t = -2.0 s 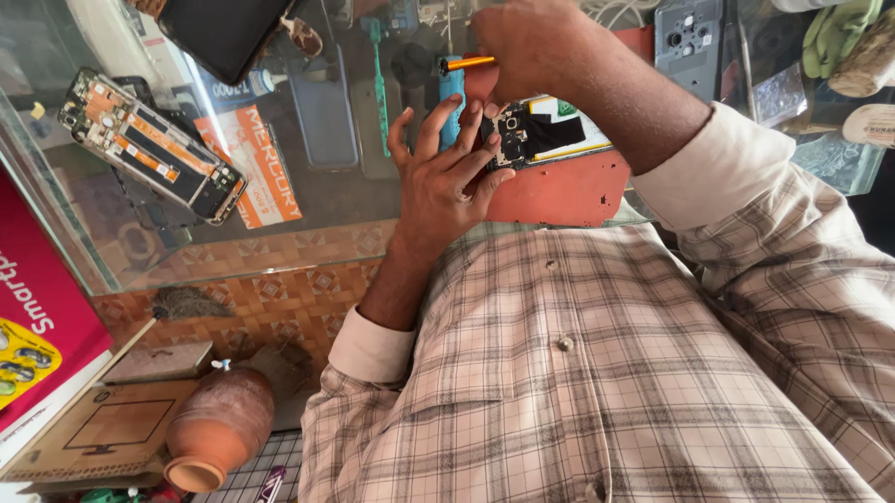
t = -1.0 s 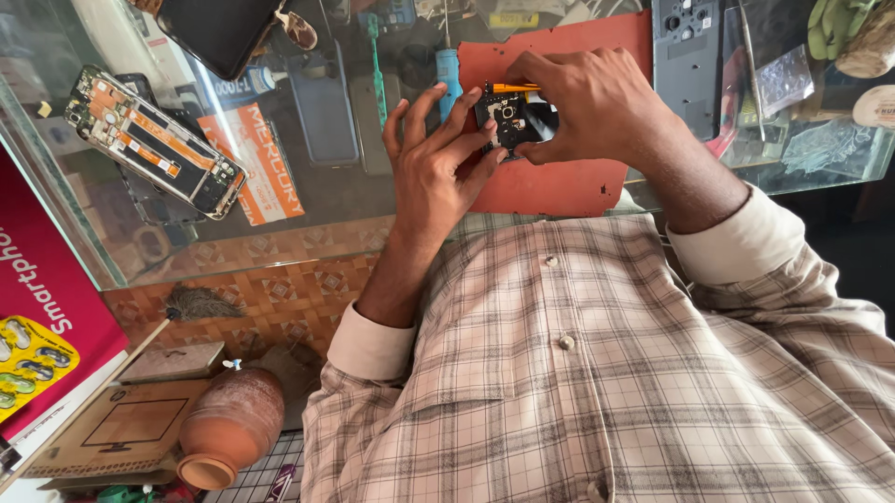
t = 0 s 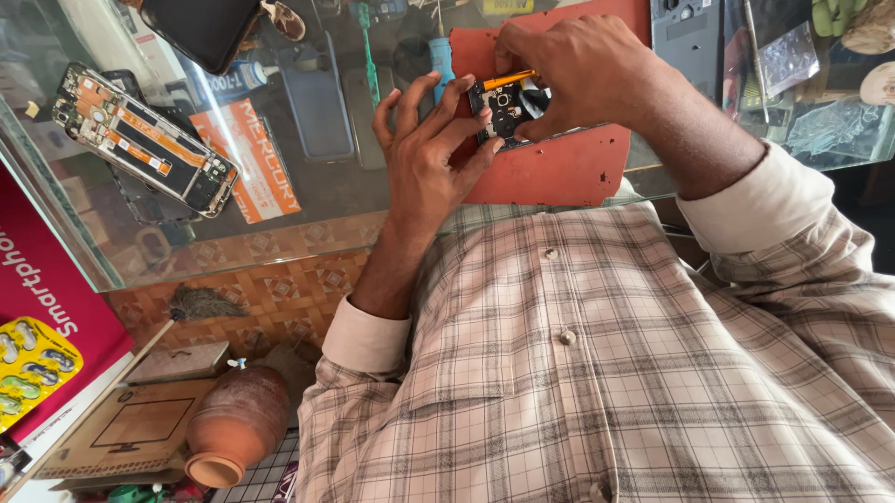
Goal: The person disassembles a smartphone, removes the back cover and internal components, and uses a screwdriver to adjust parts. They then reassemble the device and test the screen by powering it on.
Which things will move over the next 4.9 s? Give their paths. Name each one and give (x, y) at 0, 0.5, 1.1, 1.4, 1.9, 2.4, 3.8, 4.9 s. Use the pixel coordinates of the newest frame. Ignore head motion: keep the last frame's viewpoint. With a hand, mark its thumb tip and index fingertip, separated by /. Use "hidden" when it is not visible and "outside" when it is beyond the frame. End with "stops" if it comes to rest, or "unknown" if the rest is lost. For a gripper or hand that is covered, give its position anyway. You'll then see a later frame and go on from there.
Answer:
smartphone with its back removed: (543, 103) (542, 106) (541, 100) (545, 96) (546, 98) (552, 109) (540, 55) (535, 98)
orange precision screwdriver: (515, 78) (513, 83) (507, 87) (501, 85) (508, 85) (516, 48) (707, 29) (707, 29)
left hand: (501, 141)/(485, 122) (495, 138)/(487, 127) (491, 137)/(486, 124) (490, 137)/(487, 121) (487, 137)/(486, 119) (482, 144)/(480, 116) (489, 63)/(482, 39) (477, 68)/(477, 6)
right hand: (526, 135)/(517, 62) (524, 136)/(516, 63) (513, 145)/(515, 61) (511, 148)/(517, 61) (522, 132)/(518, 60) (516, 79)/(513, 45) (593, 34)/(566, 20) (577, 116)/(576, 83)

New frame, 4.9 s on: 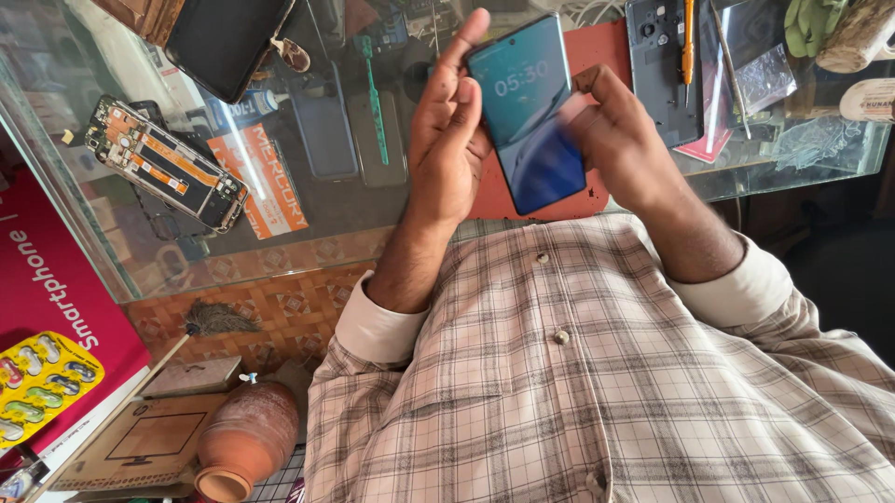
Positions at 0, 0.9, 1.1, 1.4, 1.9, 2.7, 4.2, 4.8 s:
smartphone with its back removed: (529, 115) (520, 122) (516, 122) (510, 127) (533, 107) (537, 111) (534, 142) (509, 134)
left hand: (473, 87)/(473, 32) (444, 88)/(468, 49) (439, 88)/(471, 39) (439, 88)/(480, 45) (436, 84)/(480, 55) (463, 118)/(478, 71) (451, 103)/(524, 54) (415, 87)/(488, 40)
right hand: (568, 131)/(567, 100) (577, 159)/(575, 103) (569, 166)/(569, 105) (550, 183)/(559, 110) (563, 146)/(579, 97) (572, 132)/(583, 109) (551, 171)/(532, 114) (553, 222)/(524, 138)

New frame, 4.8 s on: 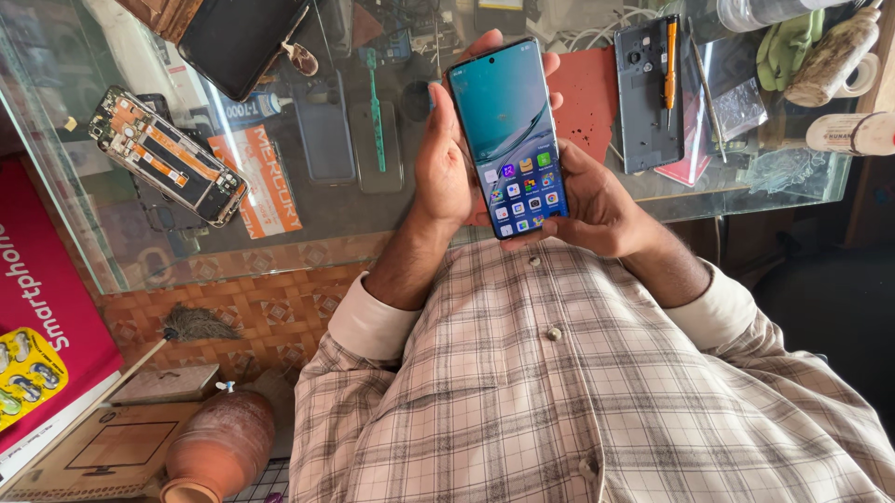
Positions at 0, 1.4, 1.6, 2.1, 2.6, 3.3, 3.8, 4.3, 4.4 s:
smartphone with its back removed: (509, 140) (525, 156) (521, 148) (517, 143) (514, 141) (531, 161) (545, 149) (588, 128) (577, 137)
left hand: (425, 87)/(496, 48) (447, 80)/(513, 69) (440, 79)/(500, 61) (435, 79)/(491, 60) (446, 80)/(491, 67) (459, 87)/(514, 79) (446, 104)/(482, 77) (512, 157)/(501, 117) (513, 158)/(500, 98)
right hand: (549, 224)/(524, 143) (595, 148)/(512, 145) (544, 181)/(531, 141) (531, 202)/(526, 149) (564, 203)/(529, 140) (606, 137)/(502, 168) (616, 132)/(524, 151) (646, 120)/(561, 137) (635, 128)/(553, 143)

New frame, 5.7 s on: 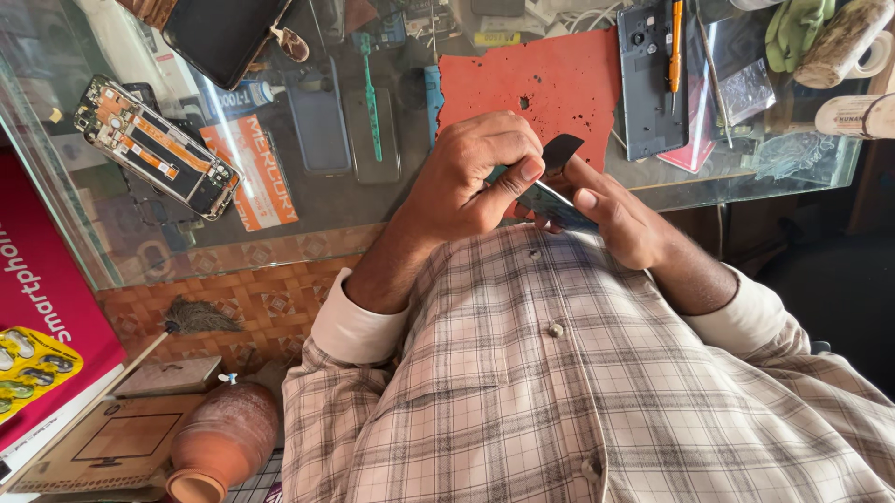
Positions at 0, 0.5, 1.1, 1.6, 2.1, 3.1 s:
smartphone with its back removed: (543, 198) (552, 119) (544, 104) stops
orange precision screwdriver: (675, 52) (675, 52) (675, 52) (680, 31) (603, 136) (536, 128)
left hand: (544, 162)/(528, 170) (492, 121)/(484, 109) (525, 179)/(518, 175) (512, 165)/(503, 156) (509, 167)/(486, 151) (495, 140)/(487, 107)
right hand: (583, 193)/(531, 172) (589, 160)/(578, 115) (542, 149)/(551, 95) (683, 62)/(693, 46) (586, 153)/(673, 105) (534, 134)/(560, 120)

